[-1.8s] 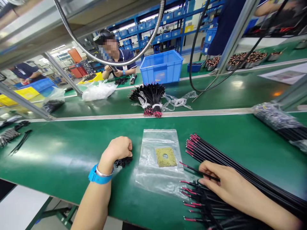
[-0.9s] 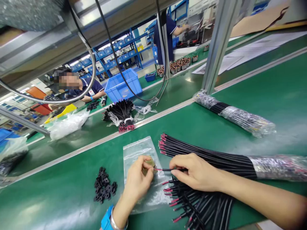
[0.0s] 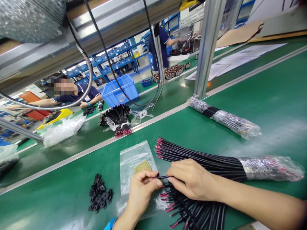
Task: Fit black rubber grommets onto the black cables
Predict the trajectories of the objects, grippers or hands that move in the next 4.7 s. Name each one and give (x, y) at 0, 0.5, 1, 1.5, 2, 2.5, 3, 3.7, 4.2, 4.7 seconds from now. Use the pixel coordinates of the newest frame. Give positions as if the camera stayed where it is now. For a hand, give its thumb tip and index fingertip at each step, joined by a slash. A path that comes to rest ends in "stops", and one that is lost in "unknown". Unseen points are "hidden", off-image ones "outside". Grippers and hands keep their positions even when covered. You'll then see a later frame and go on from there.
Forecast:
black cable with red wire tips: (166, 177) (166, 181) (169, 180) (181, 187) (177, 185) hidden hidden hidden hidden hidden
black rubber grommet: (157, 176) (166, 181) (166, 180) (168, 191) (165, 188) hidden hidden hidden hidden hidden
black cable with red wire tips: hidden hidden hidden hidden (175, 164) (176, 171) (177, 170) (173, 167) (178, 173) (176, 171)
black rubber grommet: hidden hidden hidden hidden hidden hidden (100, 187) (133, 168) (151, 170) (154, 171)
left hand: (163, 181)/(157, 176) (171, 186)/(168, 180) (163, 183)/(160, 175) (166, 198)/(167, 191) (164, 196)/(166, 189) (116, 170)/(118, 168) (102, 188)/(103, 185) (132, 171)/(132, 169) (150, 173)/(152, 165) (153, 172)/(147, 166)
right hand: (172, 177)/(171, 180) (173, 181)/(174, 187) (171, 180)/(174, 186) (176, 161)/(177, 160) (175, 160)/(172, 160) (172, 174)/(172, 174) (171, 174)/(175, 171) (170, 168)/(169, 170) (173, 173)/(173, 175) (171, 172)/(174, 176)

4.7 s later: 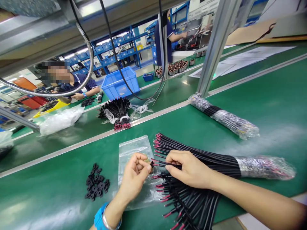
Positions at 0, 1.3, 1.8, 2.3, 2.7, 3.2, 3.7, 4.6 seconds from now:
black cable with red wire tips: (174, 165) (170, 173) (169, 174) (169, 172) (171, 172) (168, 171) hidden hidden
black rubber grommet: (152, 164) (163, 173) (164, 175) (163, 175) (165, 174) (162, 174) hidden hidden
left hand: (151, 165)/(145, 159) (168, 177)/(164, 172) (171, 181)/(166, 177) (166, 183)/(162, 166) (162, 178)/(159, 166) (158, 180)/(154, 165) (118, 163)/(120, 158) (101, 171)/(105, 168)
right hand: (169, 166)/(171, 170) (172, 174)/(172, 177) (172, 175)/(171, 178) (170, 173)/(169, 177) (169, 174)/(171, 177) (167, 172)/(169, 175) (168, 168)/(166, 169) (167, 166)/(166, 165)

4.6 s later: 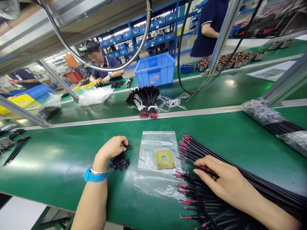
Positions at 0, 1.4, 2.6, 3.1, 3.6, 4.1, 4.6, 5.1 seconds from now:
black cable with red wire tips: (206, 171) (205, 168) (206, 170) (210, 171) (212, 173) (200, 171) (200, 173) (198, 176)
black rubber grommet: (128, 147) (171, 156) (175, 157) (177, 159) (177, 162) (180, 162) (184, 168) (190, 173)
left hand: (124, 148)/(127, 147) (167, 158)/(166, 159) (172, 158)/(173, 164) (172, 162)/(174, 166) (173, 161)/(172, 168) (175, 163)/(175, 169) (184, 170)/(177, 166) (190, 176)/(186, 171)
right hand: (199, 170)/(196, 169) (202, 167)/(199, 168) (203, 168)/(198, 171) (206, 169)/(201, 171) (211, 171)/(204, 172) (209, 174)/(204, 176) (209, 177)/(205, 178) (209, 182)/(204, 182)

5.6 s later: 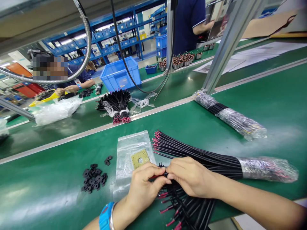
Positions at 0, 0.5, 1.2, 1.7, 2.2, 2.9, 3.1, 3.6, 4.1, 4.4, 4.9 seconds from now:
black rubber grommet: hidden hidden hidden hidden hidden (107, 161) (106, 162) (117, 154) (132, 148) (137, 145) (145, 151)
left hand: (170, 180)/(167, 175) (160, 173)/(158, 165) (152, 184)/(159, 177) (149, 173)/(154, 171) (121, 156)/(127, 148) (97, 154)/(101, 148) (101, 165)/(103, 162) (116, 154)/(117, 151) (130, 145)/(131, 149) (136, 146)/(136, 148) (144, 149)/(143, 154)
right hand: (172, 173)/(171, 180) (169, 170)/(169, 175) (169, 166)/(171, 170) (174, 159)/(175, 161) (176, 157)/(172, 160) (166, 164)/(165, 163) (167, 164)/(167, 163) (169, 160)/(171, 161) (171, 160)/(172, 160) stops

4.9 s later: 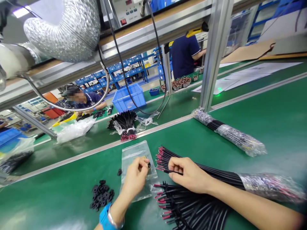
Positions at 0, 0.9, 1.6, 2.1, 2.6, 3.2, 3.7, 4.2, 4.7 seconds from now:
black cable with red wire tips: (174, 172) (175, 174) (173, 177) (172, 180) (173, 183) hidden hidden hidden hidden
black rubber grommet: (149, 165) (162, 176) (170, 178) (169, 183) (170, 186) hidden hidden hidden hidden
black cable with red wire tips: hidden hidden hidden hidden hidden (177, 177) (174, 174) (172, 171) (172, 171)
black rubber grommet: (119, 172) (119, 172) (119, 172) (119, 172) (119, 172) (117, 171) (137, 165) (146, 164) (148, 167)
left hand: (148, 164)/(148, 169) (163, 180)/(158, 173) (175, 183)/(172, 182) (170, 190)/(166, 171) (165, 188)/(161, 173) (121, 171)/(121, 167) (136, 163)/(138, 161) (143, 164)/(147, 166) (147, 163)/(147, 169)
right hand: (172, 174)/(174, 174) (172, 178)/(176, 179) (173, 181)/(177, 182) (171, 184)/(178, 184) (171, 186)/(178, 186) (173, 184)/(167, 175) (170, 175)/(166, 173) (171, 173)/(166, 173) (170, 172)/(168, 174)

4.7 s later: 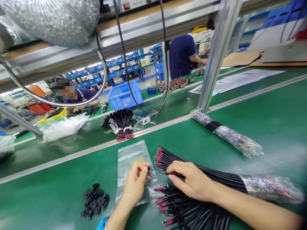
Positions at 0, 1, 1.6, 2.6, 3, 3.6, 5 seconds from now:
black cable with red wire tips: (175, 174) (178, 179) (173, 184) (176, 186) hidden hidden hidden
black rubber grommet: (148, 169) (164, 178) (171, 184) (170, 187) hidden hidden hidden
black rubber grommet: hidden hidden hidden hidden hidden (96, 188) (154, 169)
left hand: (147, 166)/(147, 172) (168, 185)/(158, 174) (178, 190)/(172, 186) (162, 185)/(162, 176) (113, 169)/(111, 164) (93, 190)/(98, 184) (152, 166)/(150, 172)
right hand: (172, 176)/(169, 178) (180, 182)/(178, 181) (177, 184)/(180, 190) (178, 187)/(178, 192) (178, 177)/(173, 178) (174, 176)/(176, 174) (170, 176)/(173, 179)

